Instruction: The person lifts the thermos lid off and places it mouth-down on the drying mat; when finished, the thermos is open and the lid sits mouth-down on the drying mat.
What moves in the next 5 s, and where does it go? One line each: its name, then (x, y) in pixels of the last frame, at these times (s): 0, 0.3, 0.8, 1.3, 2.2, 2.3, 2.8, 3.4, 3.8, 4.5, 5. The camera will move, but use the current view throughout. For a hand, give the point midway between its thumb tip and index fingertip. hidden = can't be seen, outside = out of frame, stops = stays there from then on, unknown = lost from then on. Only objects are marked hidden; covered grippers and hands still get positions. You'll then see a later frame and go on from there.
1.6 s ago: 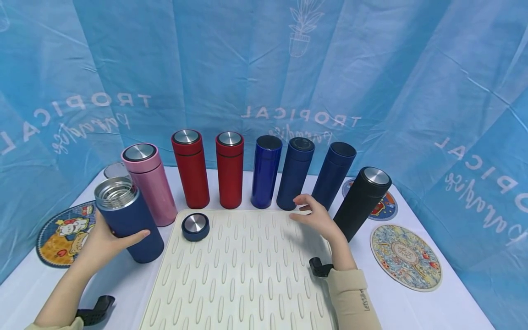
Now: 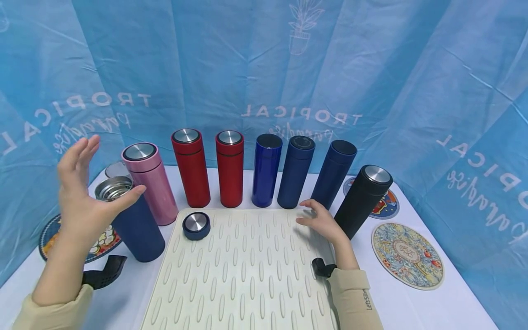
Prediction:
pink thermos body: (154, 190) (154, 190) (154, 190) (154, 190) (153, 185) (154, 185) (158, 183) (176, 178) (199, 178) (213, 195) (216, 202)
pink thermos lid with steel top: (141, 155) (141, 155) (141, 155) (141, 155) (141, 155) (140, 156) (148, 155) (171, 149) (210, 153) (261, 186) (270, 202)
left hand: (115, 165) (149, 159) (183, 163) (179, 166) (151, 179) (149, 180) (148, 176) (171, 169) (196, 172) (230, 193) (239, 202)

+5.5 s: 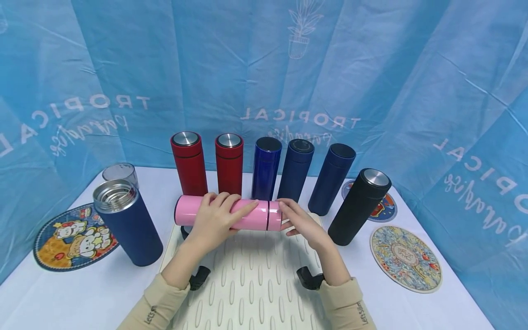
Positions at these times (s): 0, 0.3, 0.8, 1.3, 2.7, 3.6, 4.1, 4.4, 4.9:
right hand: (272, 202) (269, 207) (270, 209) (269, 211) (267, 209) (263, 209) (269, 211) stops

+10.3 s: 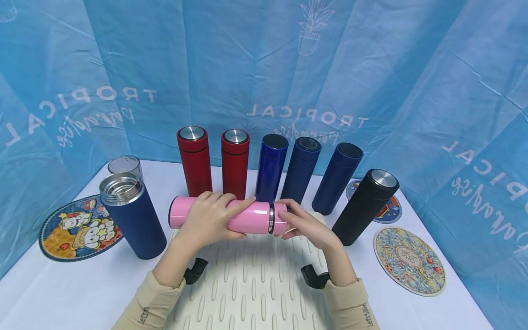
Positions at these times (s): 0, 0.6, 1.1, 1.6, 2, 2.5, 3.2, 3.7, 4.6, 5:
pink thermos body: (220, 215) (221, 215) (221, 215) (220, 215) (221, 215) (221, 209) (202, 176) (178, 177) (169, 182) (163, 180)
left hand: (245, 217) (246, 217) (246, 217) (244, 216) (244, 216) (240, 207) (199, 175) (176, 172) (167, 177) (159, 175)
right hand: (272, 208) (275, 202) (273, 208) (272, 214) (277, 217) stops

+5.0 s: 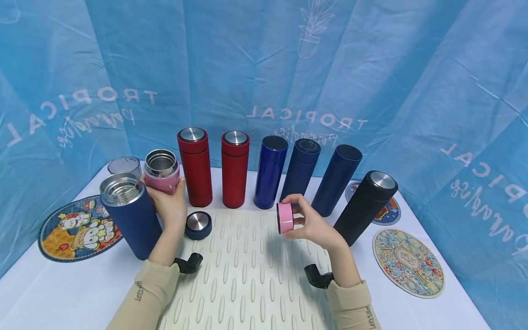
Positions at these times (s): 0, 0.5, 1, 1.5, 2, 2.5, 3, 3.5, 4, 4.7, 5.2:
pink thermos lid with steel top: (285, 218) (283, 217) (281, 217) (261, 213) (234, 217) (225, 225) stops
left hand: (159, 176) (153, 169) (150, 169) (150, 169) (150, 170) (149, 169) (150, 170) (149, 170) (149, 170) (149, 169) (153, 174)
right hand: (277, 217) (276, 216) (274, 215) (253, 211) (224, 216) (216, 220) (213, 222) (230, 209) (260, 202) (290, 203) (299, 204)

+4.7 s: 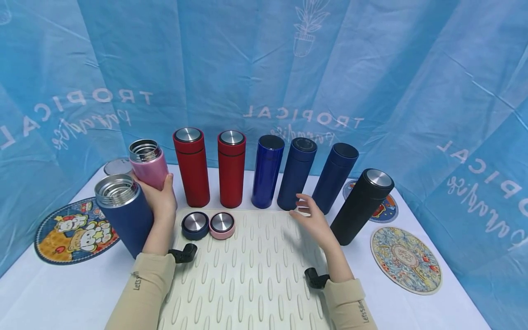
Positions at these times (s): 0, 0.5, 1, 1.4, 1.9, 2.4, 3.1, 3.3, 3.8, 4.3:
left hand: (145, 170) (149, 175) (163, 172) (183, 169) (185, 164) (188, 162) (189, 164) (189, 164) (189, 166) (194, 170)
right hand: (287, 202) (296, 203) (300, 206) (300, 208) (300, 211) unknown

